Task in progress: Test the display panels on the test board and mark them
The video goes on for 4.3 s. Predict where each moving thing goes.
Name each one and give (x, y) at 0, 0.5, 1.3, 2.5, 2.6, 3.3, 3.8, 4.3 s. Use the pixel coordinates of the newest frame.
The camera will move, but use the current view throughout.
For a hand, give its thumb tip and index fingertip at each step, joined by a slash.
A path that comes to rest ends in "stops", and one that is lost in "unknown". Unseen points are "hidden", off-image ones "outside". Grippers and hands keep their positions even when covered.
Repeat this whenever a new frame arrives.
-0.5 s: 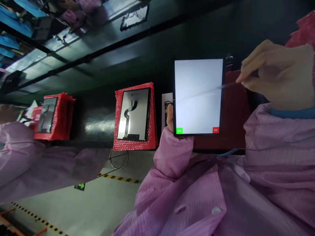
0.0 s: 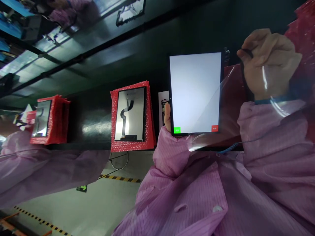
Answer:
display panel with flex cable: (195, 93) (197, 94) (220, 102) (221, 105) (229, 108) (218, 102) (216, 105) (216, 105)
clear protective film: (229, 108) (234, 90) hidden hidden hidden hidden hidden hidden
left hand: (164, 102)/(184, 94) (168, 103)/(187, 99) (221, 104)/(231, 86) (192, 128)/(190, 116) (195, 130)/(196, 118) (192, 128)/(193, 113) (184, 102)/(185, 97) (188, 104)/(189, 108)
right hand: (253, 64)/(263, 64) (236, 62)/(242, 57) (228, 63)/(212, 54) (230, 71)/(227, 51) (239, 78)/(242, 52) (234, 88)/(233, 63) (193, 99)/(194, 102) (194, 108)/(192, 109)

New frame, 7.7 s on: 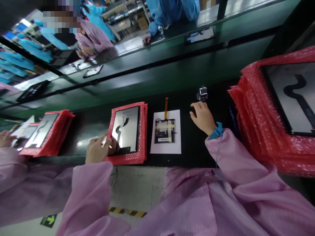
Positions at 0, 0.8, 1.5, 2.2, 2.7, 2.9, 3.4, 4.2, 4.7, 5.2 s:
right hand: (192, 111)/(191, 106) (199, 98)/(207, 84) (289, 148)/(299, 140) (196, 140)/(193, 133) (176, 116)/(178, 112) (176, 114)/(177, 114) (178, 112)/(178, 114) (182, 114)/(179, 112) stops

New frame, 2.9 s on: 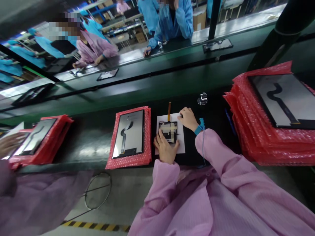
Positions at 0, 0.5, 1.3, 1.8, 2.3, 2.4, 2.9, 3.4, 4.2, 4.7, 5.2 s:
test circuit board with orange ribbon cable: (168, 132) (168, 132) (169, 132) (169, 132) (169, 132) (169, 132) (169, 132) (170, 131) (168, 131) (163, 127) (165, 130)
white paper sheet: hidden hidden hidden hidden outside outside (200, 119) (197, 125) (196, 124) (184, 128) (179, 132)
white pen: hidden hidden hidden hidden hidden outside (188, 115) (189, 127) (188, 131) (200, 137) (194, 136)
left hand: (176, 139)/(159, 130) (174, 139)/(160, 130) outside unknown
right hand: (178, 116)/(179, 117) (180, 115)/(180, 117) (184, 116)/(181, 115) (185, 116)/(182, 115) (185, 115)/(182, 115) (185, 114)/(183, 114) (203, 101)/(192, 113) (200, 120)/(196, 110) (190, 125)/(184, 126) (195, 134)/(191, 131) (191, 134)/(186, 128)

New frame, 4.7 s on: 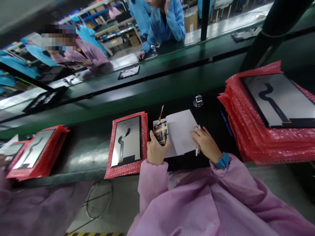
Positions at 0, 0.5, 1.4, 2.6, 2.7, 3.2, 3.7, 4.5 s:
display panel with flex cable: (278, 100) (278, 100) (278, 100) (281, 107) (277, 107) (201, 137) (207, 133) (212, 128)
red bubble-wrap sleeve: (276, 106) (276, 106) (276, 106) (282, 113) (279, 114) (202, 140) (207, 137) (212, 135)
white paper sheet: (181, 132) (176, 137) (172, 143) stops
white pen: (198, 140) (192, 140) (189, 125) (189, 125) (189, 125) hidden hidden hidden
left hand: (166, 140)/(150, 131) (173, 142)/(155, 136) (252, 126)/(246, 116) (247, 115)/(247, 117) (245, 116)/(244, 118) (184, 147)/(180, 141) (194, 143)/(192, 136) (193, 137)/(193, 131)
right hand: (193, 137)/(189, 134) (189, 137)/(184, 132) outside outside outside (224, 152)/(229, 148) (216, 131)/(217, 123) (220, 126)/(222, 119)

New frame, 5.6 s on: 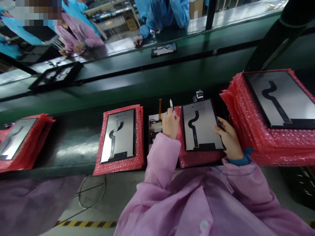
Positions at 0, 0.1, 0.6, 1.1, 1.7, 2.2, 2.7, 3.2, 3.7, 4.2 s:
left hand: (173, 116)/(173, 112) (175, 116)/(175, 112) (175, 115)/(176, 111) (175, 113)/(175, 110) (160, 113)/(156, 104) (160, 104)/(161, 108) (164, 107)/(165, 110) (173, 120)/(173, 122) (174, 124)/(174, 126) (176, 124)/(175, 127)
right hand: (212, 124)/(214, 116) (211, 124)/(213, 115) (210, 126)/(212, 116) (198, 123)/(198, 114) (190, 131)/(191, 114) (189, 131)/(187, 115) (184, 117)/(180, 113) (180, 125)/(181, 129) stops

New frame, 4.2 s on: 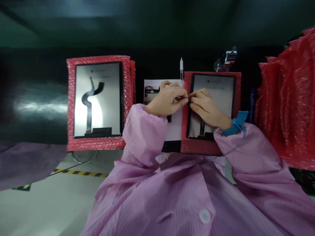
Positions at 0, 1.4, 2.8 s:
display panel with flex cable: (211, 106) (211, 106) (218, 108)
left hand: (185, 100)/(183, 104) (167, 120)/(165, 111) (195, 137)/(193, 124)
right hand: (189, 104)/(187, 109) (203, 90)/(195, 94) (246, 143)/(250, 125)

